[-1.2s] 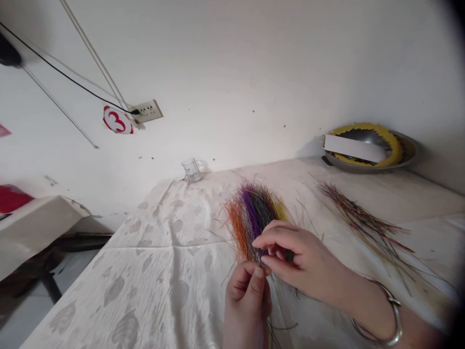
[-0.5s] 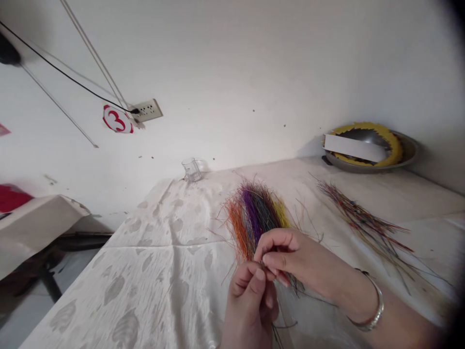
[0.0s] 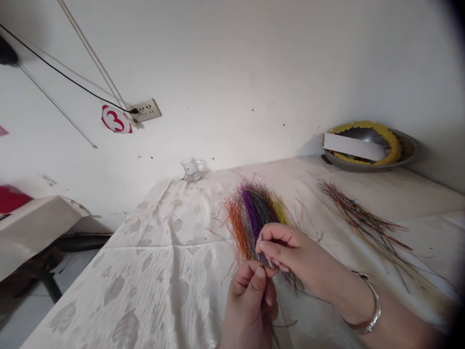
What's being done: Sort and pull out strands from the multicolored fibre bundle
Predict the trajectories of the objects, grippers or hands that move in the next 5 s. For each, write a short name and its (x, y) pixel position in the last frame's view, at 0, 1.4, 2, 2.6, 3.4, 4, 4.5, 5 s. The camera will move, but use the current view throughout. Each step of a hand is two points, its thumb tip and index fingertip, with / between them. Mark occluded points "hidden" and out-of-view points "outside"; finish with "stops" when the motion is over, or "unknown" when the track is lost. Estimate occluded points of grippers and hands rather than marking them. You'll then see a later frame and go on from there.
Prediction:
small bunch of thin fibre strands: (262, 260) (332, 208) (310, 220) (198, 197) (172, 198) (199, 189) (232, 201) (227, 200)
long yellow fibre strand: hidden hidden hidden hidden hidden (254, 221) (259, 235) (250, 235)
left hand: (262, 266)/(269, 278) (273, 268)/(271, 258) (320, 225)/(325, 245) (195, 185)/(202, 191) (169, 190)/(181, 197) (201, 186)/(210, 193) (247, 200)/(247, 200) (245, 198)/(242, 205)
right hand: (258, 243)/(267, 255) (330, 187)/(337, 202) (310, 211)/(324, 232) (273, 219)/(271, 226) (237, 230)/(239, 225) (252, 199)/(253, 206) (249, 215)/(253, 221) (243, 220)/(247, 227)

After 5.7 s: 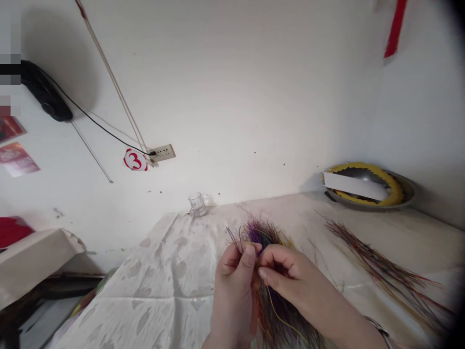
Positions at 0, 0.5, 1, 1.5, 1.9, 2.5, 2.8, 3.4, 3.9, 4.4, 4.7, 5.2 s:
small bunch of thin fibre strands: (239, 248) (242, 251) (252, 258) (267, 265) (269, 266) (275, 259) (274, 254) (279, 257) (286, 259) (286, 259) (282, 253) (300, 257)
long yellow fibre strand: (269, 291) (271, 289) (267, 273) (282, 268) (284, 264) hidden hidden hidden hidden hidden hidden hidden
left hand: (253, 245)/(256, 254) (256, 247)/(259, 256) (265, 253)/(268, 268) (280, 259)/(284, 280) (286, 263)/(289, 278) (285, 259)/(292, 288) (281, 258)/(292, 286) (285, 261)/(292, 281) (288, 262)/(308, 278) (287, 265)/(307, 273) (285, 263)/(294, 264) (292, 271)/(303, 290)
right hand: (260, 271)/(266, 280) (261, 267)/(266, 279) (273, 248)/(269, 247) (276, 247)/(283, 268) (279, 245)/(281, 261) (278, 247)/(279, 260) (278, 250)/(277, 260) (279, 249)/(278, 263) (300, 232)/(280, 256) (289, 239)/(280, 260) (279, 249)/(284, 273) (316, 224)/(311, 237)

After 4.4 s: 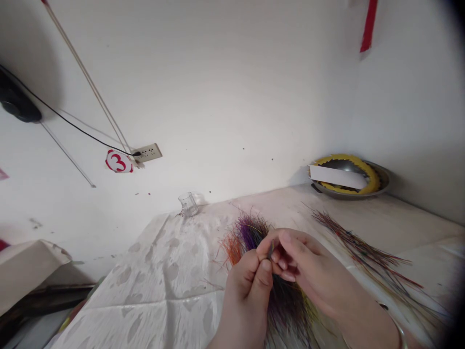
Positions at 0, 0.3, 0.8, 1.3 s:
small bunch of thin fibre strands: (270, 255) (267, 249) (284, 251) (289, 246)
left hand: (271, 260)/(290, 267) (269, 259)/(278, 259) (276, 266)/(287, 284) (270, 269)/(280, 289)
right hand: (272, 234)/(264, 257) (264, 245)/(269, 269) (298, 217)/(293, 231) (316, 208)/(311, 218)

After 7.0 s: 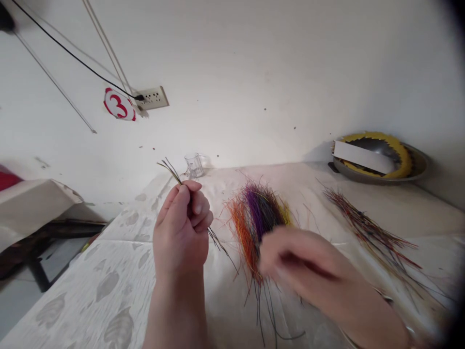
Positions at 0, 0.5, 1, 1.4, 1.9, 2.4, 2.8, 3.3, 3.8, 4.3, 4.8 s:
small bunch of thin fibre strands: (187, 194) (175, 194) (195, 189) (226, 191) (217, 190) (247, 204) (290, 222) stops
left hand: (191, 186)/(197, 190) (178, 188)/(186, 193) (201, 187)/(209, 191) (232, 191)/(242, 188) (225, 189)/(234, 195) (252, 201)/(264, 218) (303, 229)/(290, 262) (302, 229)/(289, 261) (303, 229)/(290, 261) (298, 227)/(290, 257) (302, 221)/(291, 253)
right hand: (264, 248)/(252, 249) (233, 254)/(234, 249) (249, 219)/(248, 226) (254, 228)/(252, 238) (249, 240)/(247, 251) (275, 218)/(267, 217) (293, 220)/(293, 227) (298, 219)/(300, 233) (295, 216)/(299, 231) (298, 218)/(301, 233) (298, 213)/(295, 225)

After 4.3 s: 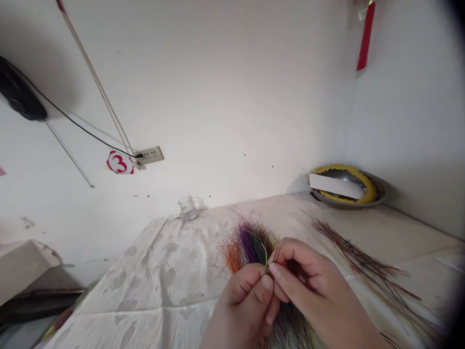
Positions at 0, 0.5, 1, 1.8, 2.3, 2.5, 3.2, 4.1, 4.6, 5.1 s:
small bunch of thin fibre strands: (268, 269) (267, 267) (267, 266) (270, 268) (264, 266) (247, 253) (235, 258) hidden hidden (236, 285)
left hand: (271, 274)/(272, 307) (270, 269)/(271, 302) (269, 271)/(273, 296) (270, 273)/(268, 297) (262, 269)/(265, 285) (248, 257)/(253, 269) (228, 247)/(238, 251) unknown
right hand: (271, 265)/(276, 280) (272, 259)/(271, 271) (271, 258)/(270, 268) (267, 264)/(263, 274) (303, 233)/(307, 248) (287, 236)/(283, 241) (249, 271)/(244, 272) outside outside unknown

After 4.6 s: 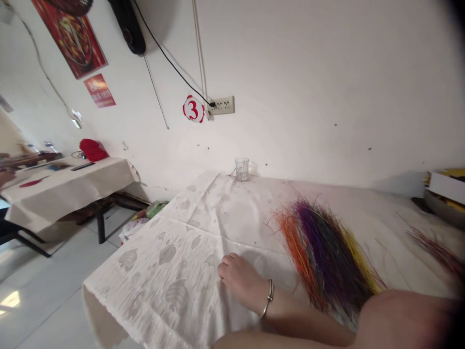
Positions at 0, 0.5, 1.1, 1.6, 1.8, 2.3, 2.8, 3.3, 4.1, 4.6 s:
small bunch of thin fibre strands: hidden (443, 241) (430, 241) (413, 238) (408, 236) (442, 255) outside outside (415, 235) (411, 233)
short yellow fibre strand: hidden hidden (421, 248) (413, 248) (408, 247) (440, 261) outside (460, 279) (411, 249) (425, 254)

